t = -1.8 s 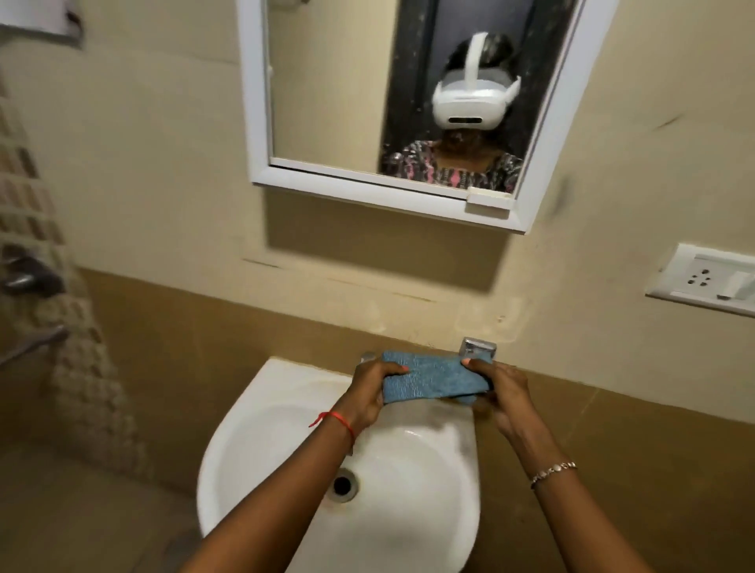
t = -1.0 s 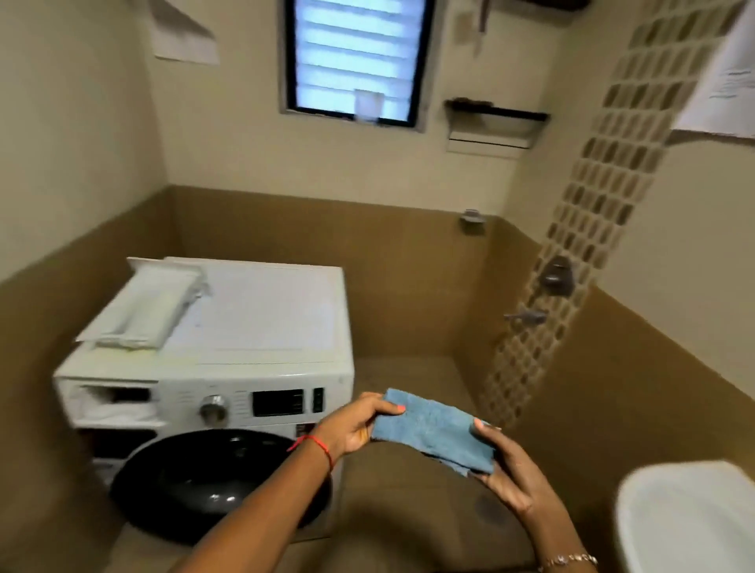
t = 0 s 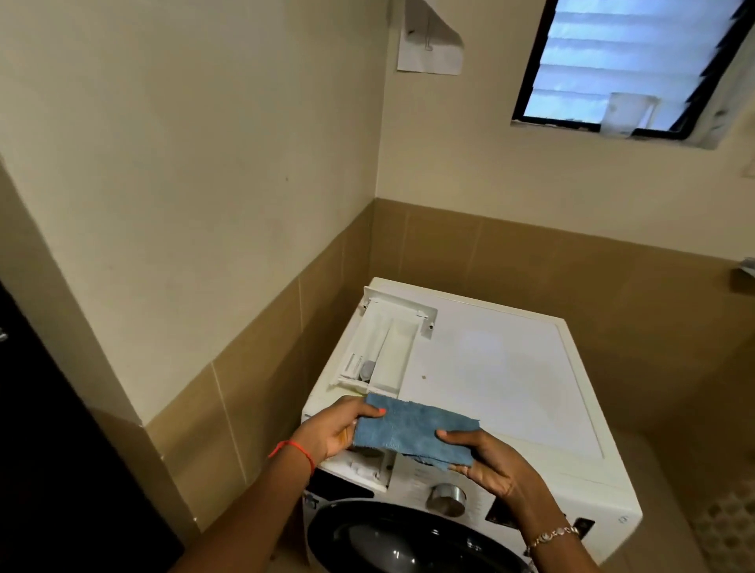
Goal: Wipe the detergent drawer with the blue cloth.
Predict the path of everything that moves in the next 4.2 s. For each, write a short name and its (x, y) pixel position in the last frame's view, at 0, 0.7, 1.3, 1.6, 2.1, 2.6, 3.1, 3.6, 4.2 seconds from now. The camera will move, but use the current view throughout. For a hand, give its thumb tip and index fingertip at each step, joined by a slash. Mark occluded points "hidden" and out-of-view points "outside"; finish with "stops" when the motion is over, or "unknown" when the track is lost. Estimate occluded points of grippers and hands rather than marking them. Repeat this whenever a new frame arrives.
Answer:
blue cloth: (416, 429) (382, 291) (364, 319) (360, 332) (350, 358) (368, 370) (406, 305) (398, 317) (396, 377)
left hand: (386, 415)/(394, 410) (355, 296)/(359, 296) (384, 292)/(390, 284) (384, 299)/(392, 299) (386, 299)/(392, 300) (386, 300)/(394, 299) (373, 326)/(365, 307) (383, 333)/(378, 311) (369, 334)/(378, 310)
right hand: (433, 445)/(419, 426) (379, 322)/(378, 293) (354, 336)/(363, 302) (349, 351)/(361, 314) (339, 409)/(337, 349) (376, 379)/(363, 380) (399, 321)/(397, 307) (378, 336)/(386, 316) (388, 404)/(391, 374)

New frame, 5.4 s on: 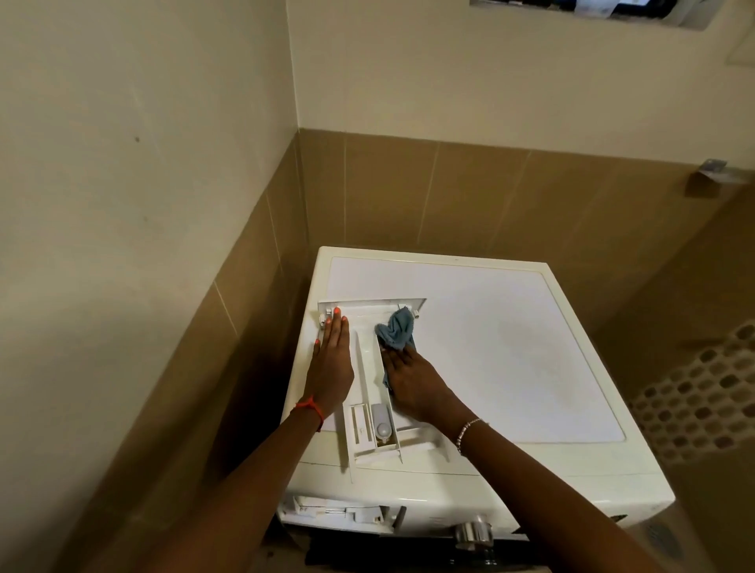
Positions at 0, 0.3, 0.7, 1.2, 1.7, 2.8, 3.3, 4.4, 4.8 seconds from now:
blue cloth: (396, 337) (397, 338) (404, 400) (452, 379) (411, 339) (487, 382) (388, 342) (474, 374) (418, 310)
left hand: (335, 351)/(342, 311) (336, 351)/(342, 312) (336, 355)/(341, 315) (337, 354)/(342, 316) (360, 345)/(341, 317) (351, 343)/(331, 314) (346, 348)/(331, 317) (385, 346)/(331, 321) (372, 367)/(330, 329)
right hand: (388, 384)/(393, 366) (389, 374)/(388, 346) (407, 412)/(407, 423) (435, 330)/(443, 316) (424, 373)/(403, 339) (494, 388)/(491, 377) (376, 418)/(376, 383) (492, 374)/(482, 355) (423, 309)/(415, 303)

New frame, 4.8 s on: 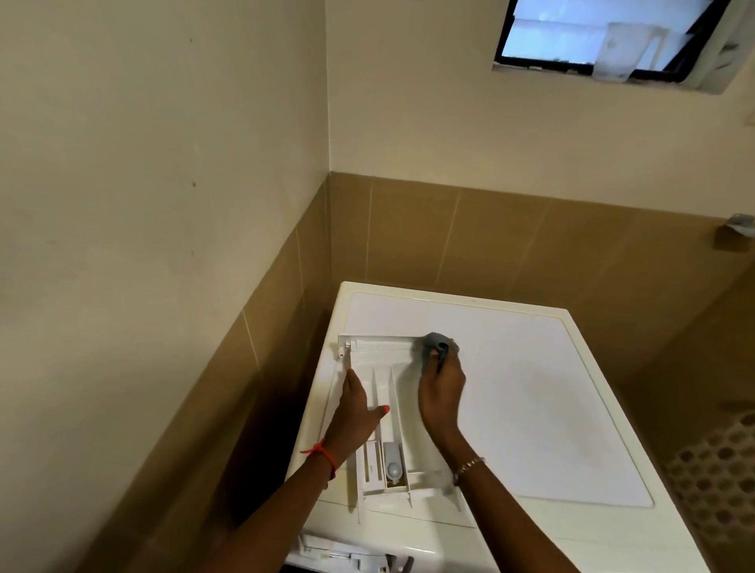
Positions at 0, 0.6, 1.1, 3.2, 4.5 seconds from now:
blue cloth: (435, 351) (388, 352) (437, 379) (477, 409) (477, 418)
left hand: (387, 405)/(348, 364) (361, 401)/(358, 371) (359, 405)/(370, 363) (471, 403)/(471, 386) (479, 412)/(473, 374)
right hand: (441, 350)/(433, 343) (363, 357)/(360, 348) (452, 377)/(458, 395) (486, 374)/(467, 376) (485, 400)/(484, 385)

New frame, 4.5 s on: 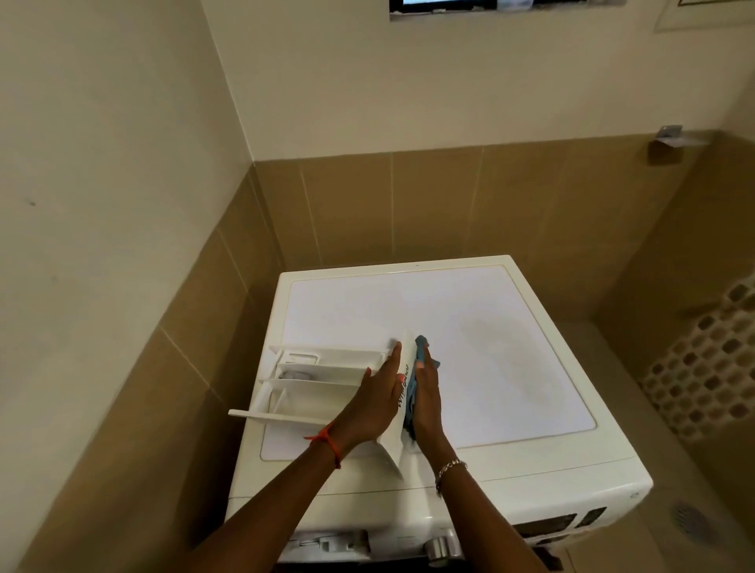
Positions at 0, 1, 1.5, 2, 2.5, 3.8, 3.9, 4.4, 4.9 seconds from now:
blue cloth: (415, 380) (413, 421) (385, 424) (359, 435) (390, 412) (404, 410) (379, 412) (385, 427) (381, 462)
white detergent drawer: (333, 389) (330, 371) (331, 361) (330, 360) (328, 361) (319, 382) stops
left hand: (405, 375)/(397, 339) (378, 369)/(390, 340) (369, 368)/(385, 348) (370, 368)/(387, 346) (368, 369)/(385, 344) (321, 401)/(339, 387) (320, 401)/(336, 389) (323, 399)/(334, 388) (327, 404)/(337, 385)
right hand: (419, 361)/(420, 346) (419, 434)/(408, 409) (381, 416)/(387, 390) (354, 428)/(352, 401) (397, 456)/(383, 398) (403, 380)/(400, 371) (370, 411)/(367, 379) (373, 413)/(387, 404) (359, 454)/(385, 427)

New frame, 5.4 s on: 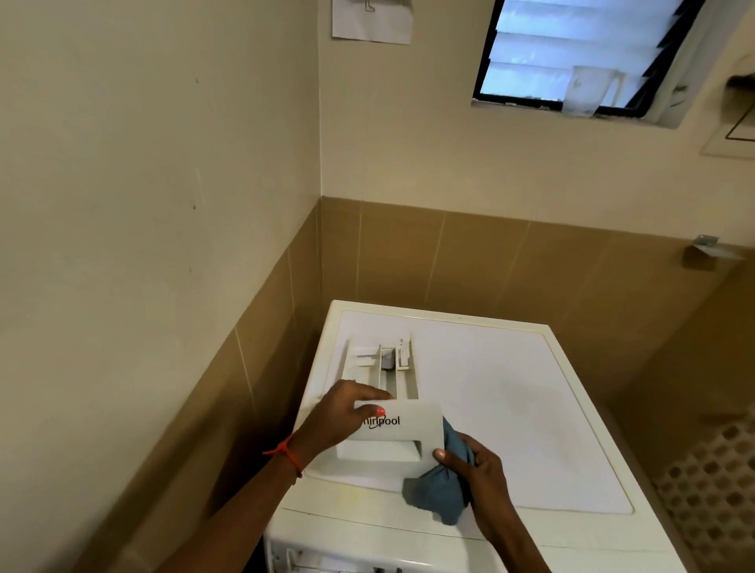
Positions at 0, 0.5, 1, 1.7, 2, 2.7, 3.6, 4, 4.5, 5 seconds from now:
blue cloth: (442, 479) (474, 369) (425, 311) (354, 428) (426, 364) (358, 374) (389, 407) (402, 425) (417, 418) (381, 422)
white detergent drawer: (377, 404) (395, 374) (382, 362) (387, 366) (378, 391) (385, 398) (373, 415) (370, 422) (369, 424) (371, 433)
left hand: (381, 408)/(388, 391) (392, 341)/(391, 311) (363, 346)/(355, 311) (349, 351)/(352, 334) (347, 355)/(355, 342) (335, 364)/(345, 367) (324, 395)/(334, 404) (318, 415)/(330, 418) (313, 355)/(317, 355) (332, 370)/(330, 340)
right hand: (435, 456)/(435, 445) (451, 340)/(465, 336) (410, 279)/(411, 283) (366, 454)/(348, 427) (436, 342)/(444, 311) (353, 379)/(369, 340) (362, 414)/(367, 382) (400, 414)/(396, 401) (436, 402)/(422, 396) (355, 435)/(359, 404)

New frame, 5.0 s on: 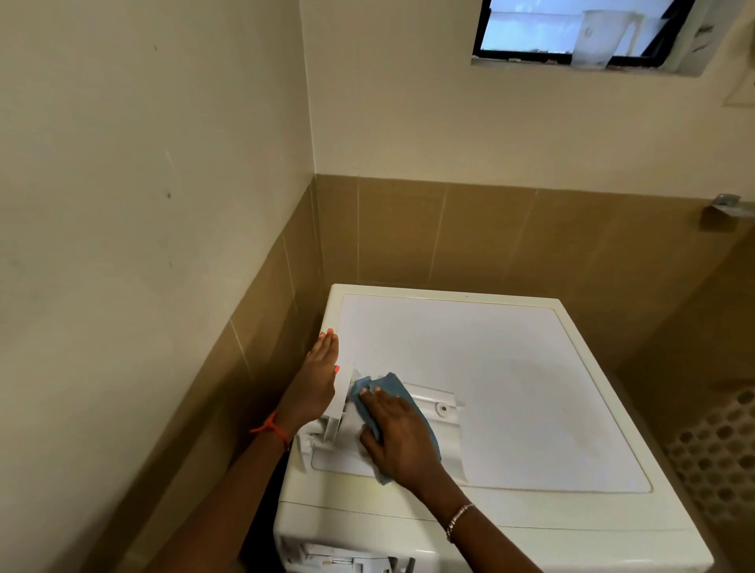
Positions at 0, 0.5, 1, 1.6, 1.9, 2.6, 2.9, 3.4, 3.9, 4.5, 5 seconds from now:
blue cloth: (387, 411) (422, 425) (400, 435) (445, 399) (393, 396) (458, 415) (420, 424) (374, 444) (444, 466) (535, 479) (405, 430)
left hand: (333, 359)/(330, 328) (334, 359)/(331, 328) (355, 373)/(339, 333) (351, 382)/(335, 374) (350, 371)/(330, 384) (355, 374)/(345, 342) (354, 376)/(346, 346) stops
right hand: (361, 427)/(363, 393) (406, 424)/(403, 395) (397, 464)/(382, 421) (450, 365)/(438, 368) (364, 390)/(361, 386) (474, 417)/(457, 412) (421, 434)/(423, 397) (363, 491)/(347, 449) (446, 501)/(422, 468) (557, 457)/(545, 442) (392, 469)/(376, 411)

